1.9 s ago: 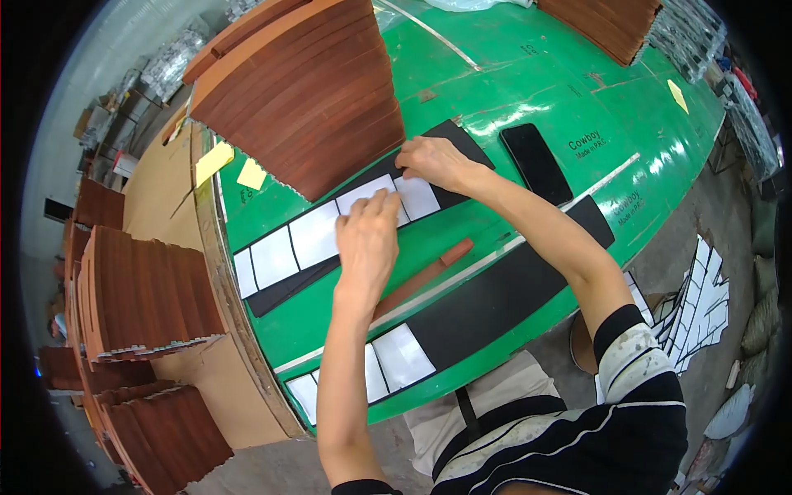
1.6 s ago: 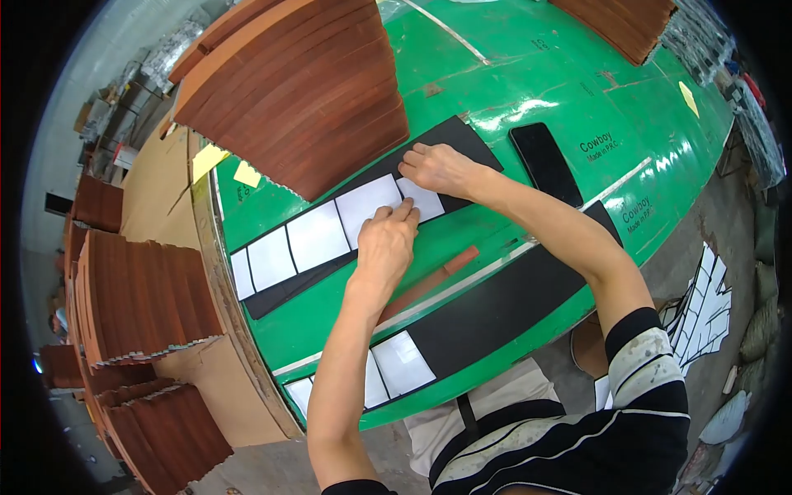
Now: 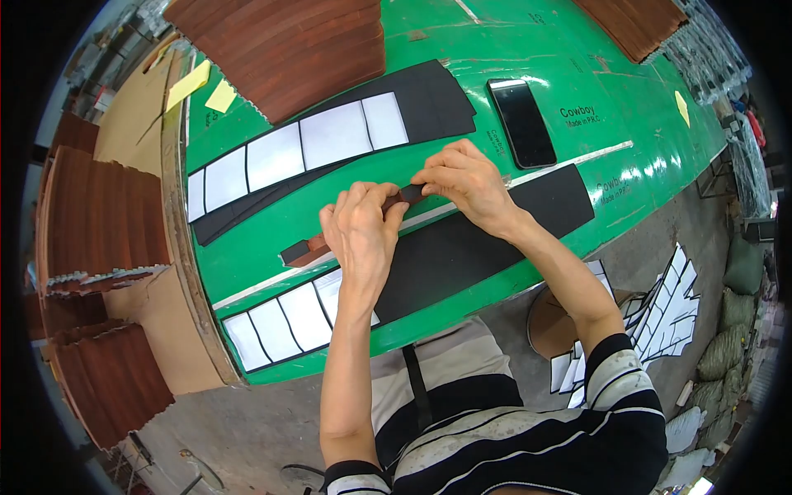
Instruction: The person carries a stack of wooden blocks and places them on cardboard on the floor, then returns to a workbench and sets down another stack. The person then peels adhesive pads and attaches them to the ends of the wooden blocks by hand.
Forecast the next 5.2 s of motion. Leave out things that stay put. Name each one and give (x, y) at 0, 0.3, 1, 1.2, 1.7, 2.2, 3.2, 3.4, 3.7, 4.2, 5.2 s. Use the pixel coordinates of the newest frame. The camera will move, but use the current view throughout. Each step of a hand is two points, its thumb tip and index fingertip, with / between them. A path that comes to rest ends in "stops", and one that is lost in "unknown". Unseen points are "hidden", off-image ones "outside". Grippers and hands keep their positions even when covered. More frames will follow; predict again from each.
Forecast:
reddish-brown wooden block: hidden (357, 227) (362, 224) (362, 224) (362, 225) (361, 225) (349, 232) (373, 215) (350, 209) (357, 196) (357, 196)
black adhesive pad: (411, 194) (410, 194) (418, 188) (419, 189) (418, 188) (417, 188) (408, 195) (414, 190) (411, 172) (419, 166) (419, 166)
right hand: (425, 193)/(417, 180) (425, 193)/(417, 179) (438, 185)/(429, 163) (439, 189)/(430, 171) (436, 179)/(433, 169) (436, 182)/(433, 171) (424, 178)/(424, 159) (424, 174)/(423, 161) (421, 155)/(421, 145) outside (446, 197)/(446, 177)

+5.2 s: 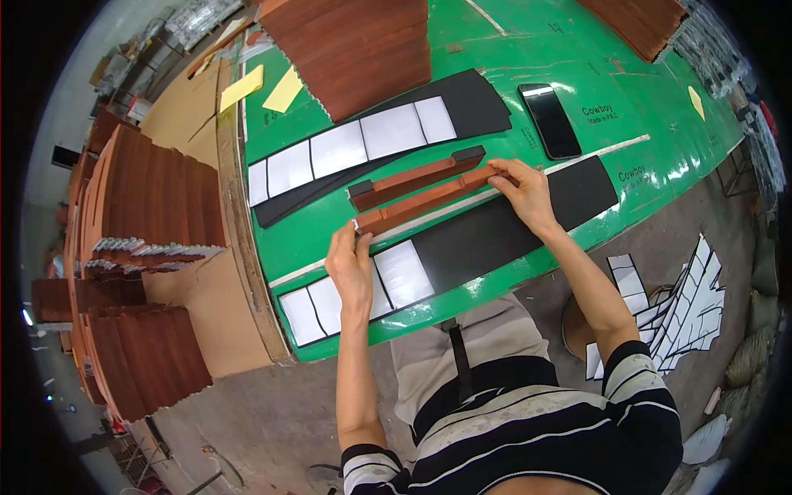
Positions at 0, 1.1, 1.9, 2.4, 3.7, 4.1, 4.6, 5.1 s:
black adhesive pad: hidden (441, 283) (459, 262) (441, 293) (363, 215) stops
left hand: (366, 237)/(356, 224) (419, 301)/(412, 288) (420, 304)/(412, 288) (436, 305)/(428, 300) (360, 226)/(350, 213) (360, 227)/(350, 214) (360, 224)/(349, 213) (358, 227)/(357, 211)
right hand: (491, 181)/(490, 164) (459, 291)/(443, 281) (458, 283)/(458, 269) (456, 288)/(448, 286) (375, 218)/(367, 204) (374, 219)/(367, 206) (374, 218)/(365, 205) (391, 218)/(376, 209)

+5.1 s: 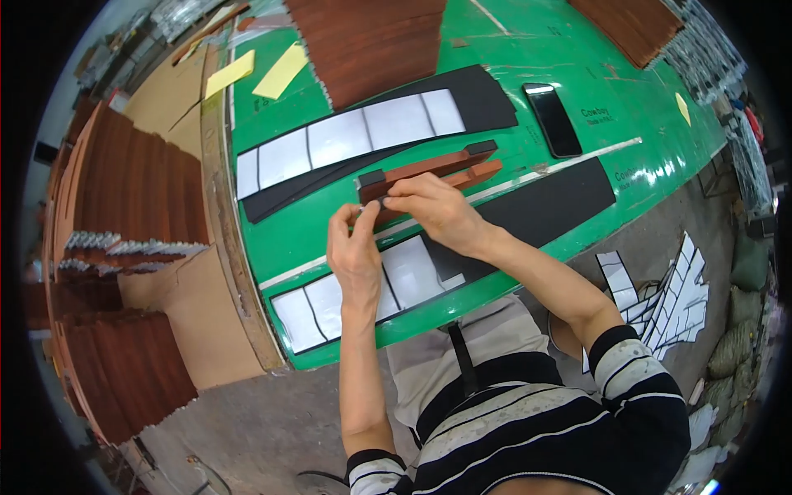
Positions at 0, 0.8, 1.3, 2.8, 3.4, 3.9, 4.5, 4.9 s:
black adhesive pad: hidden hidden (486, 93) (522, 158) (490, 162) (489, 162) (489, 162) (498, 159)
left hand: (367, 220)/(370, 202) (415, 139)/(428, 124) (418, 142)/(437, 130) (478, 191)/(471, 165) (473, 180)/(467, 166) unknown
right hand: (406, 210)/(392, 200) (484, 125)/(469, 121) (486, 128)/(482, 116) (519, 173)/(517, 155) (496, 171)/(490, 157) unknown

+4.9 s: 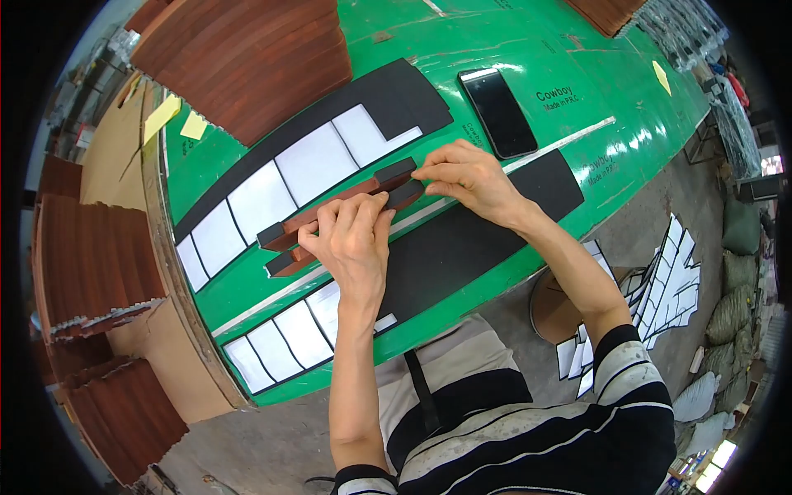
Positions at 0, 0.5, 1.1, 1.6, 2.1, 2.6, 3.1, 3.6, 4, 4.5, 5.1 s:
reddish-brown wooden block: (337, 200) (337, 200) (337, 200) (337, 200) (337, 200) (329, 194) (327, 184) stops
reddish-brown wooden block: (346, 228) (346, 229) (346, 230) (342, 236) (344, 230) (339, 203) (335, 195) stops
reddish-brown wooden block: hidden hidden hidden hidden hidden hidden hidden outside (337, 217) (352, 226) (352, 228)
black adhesive pad: (395, 171) (395, 171) (395, 171) (395, 171) (395, 171) (389, 160) (383, 150) stops
black adhesive pad: (280, 262) (280, 262) (280, 262) (280, 262) (281, 260) (280, 239) (273, 227) stops
black adhesive pad: (403, 193) (404, 193) (404, 194) (401, 195) (404, 191) (402, 166) (394, 158) stops
left hand: (388, 212)/(381, 200) (387, 211)/(379, 201) (388, 210)/(380, 201) (387, 211)/(390, 196) (295, 280)/(268, 268) (287, 250)/(257, 225) (170, 177)/(150, 153) (119, 49)/(115, 48) (268, 289)/(237, 270) (288, 281)/(267, 266) (375, 348)/(373, 335)
right hand: (428, 193)/(419, 175) (424, 192)/(420, 179) (425, 193)/(419, 180) (442, 203)/(421, 183) (419, 200)/(422, 179) (408, 177)/(404, 149) outside outside (429, 191)/(427, 158) (427, 200)/(424, 180) (399, 317)/(389, 314)

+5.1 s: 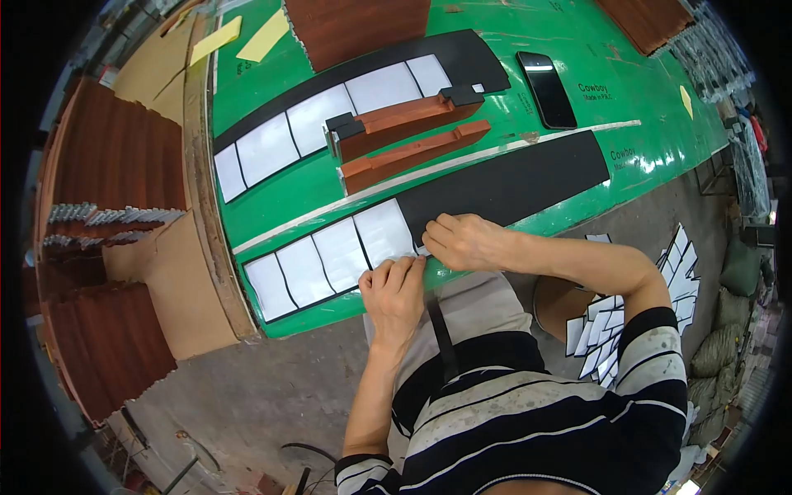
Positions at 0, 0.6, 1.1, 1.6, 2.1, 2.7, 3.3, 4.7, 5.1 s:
black adhesive pad: (423, 243) (386, 151) (352, 171) (352, 171) (351, 171) (356, 168) (355, 167) hidden hidden
black adhesive pad: hidden hidden hidden hidden hidden hidden hidden (465, 80) (490, 55)
left hand: (418, 274)/(420, 258) (349, 224)/(337, 204) (349, 183)/(333, 167) (348, 184)/(333, 168) (347, 184)/(334, 168) (346, 182)/(341, 166) (345, 184)/(346, 167) (406, 88)/(428, 82) (415, 76)/(431, 69)
right hand: (446, 246)/(439, 239) (394, 159)/(383, 150) (367, 174)/(353, 155) (366, 173)/(354, 157) (367, 171)/(354, 155) (371, 170)/(365, 154) (374, 171)/(364, 153) (480, 87)/(479, 83) (499, 57)/(493, 61)

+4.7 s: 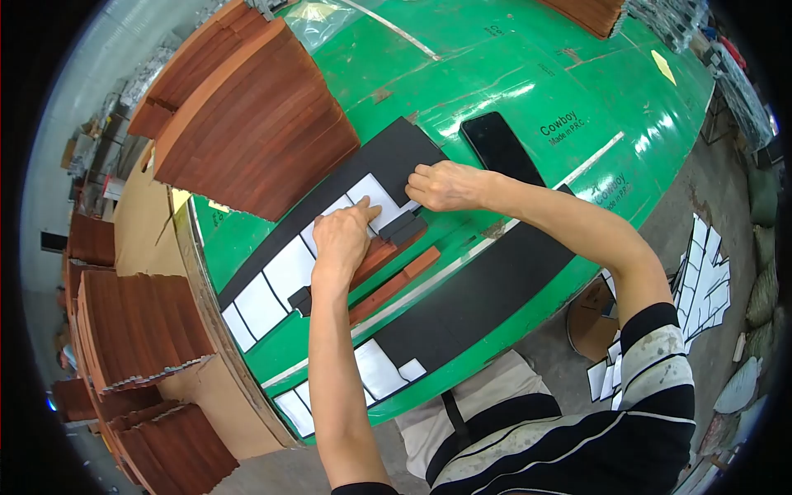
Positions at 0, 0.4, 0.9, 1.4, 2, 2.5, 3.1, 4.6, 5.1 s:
reddish-brown wooden block: (395, 285) (395, 285) (395, 285) (395, 285) (375, 299) (374, 299) (374, 300) (375, 297) (369, 280)
black adhesive pad: hidden hidden (321, 337) (321, 337) (321, 337) (321, 337) (321, 337) (321, 337) (309, 317)
black adhesive pad: (407, 193) (419, 163) (446, 309) (455, 325) (418, 264) (416, 266) (415, 267) (423, 263) (416, 238)
left hand: (351, 228)/(373, 208) (353, 217)/(367, 200) (437, 330)/(425, 310) (466, 350)/(450, 326) (412, 280)/(397, 272) (411, 280)/(397, 273) (411, 280)/(396, 273) (410, 282)/(409, 269) (325, 342)/(305, 329)
right hand: (425, 194)/(422, 191) (428, 163)/(426, 167) (470, 301)/(459, 295) (483, 328)/(471, 317) (437, 261)/(427, 247) (433, 261)/(421, 252) (434, 260)/(420, 252) (435, 242)/(425, 232) (441, 233)/(431, 233)

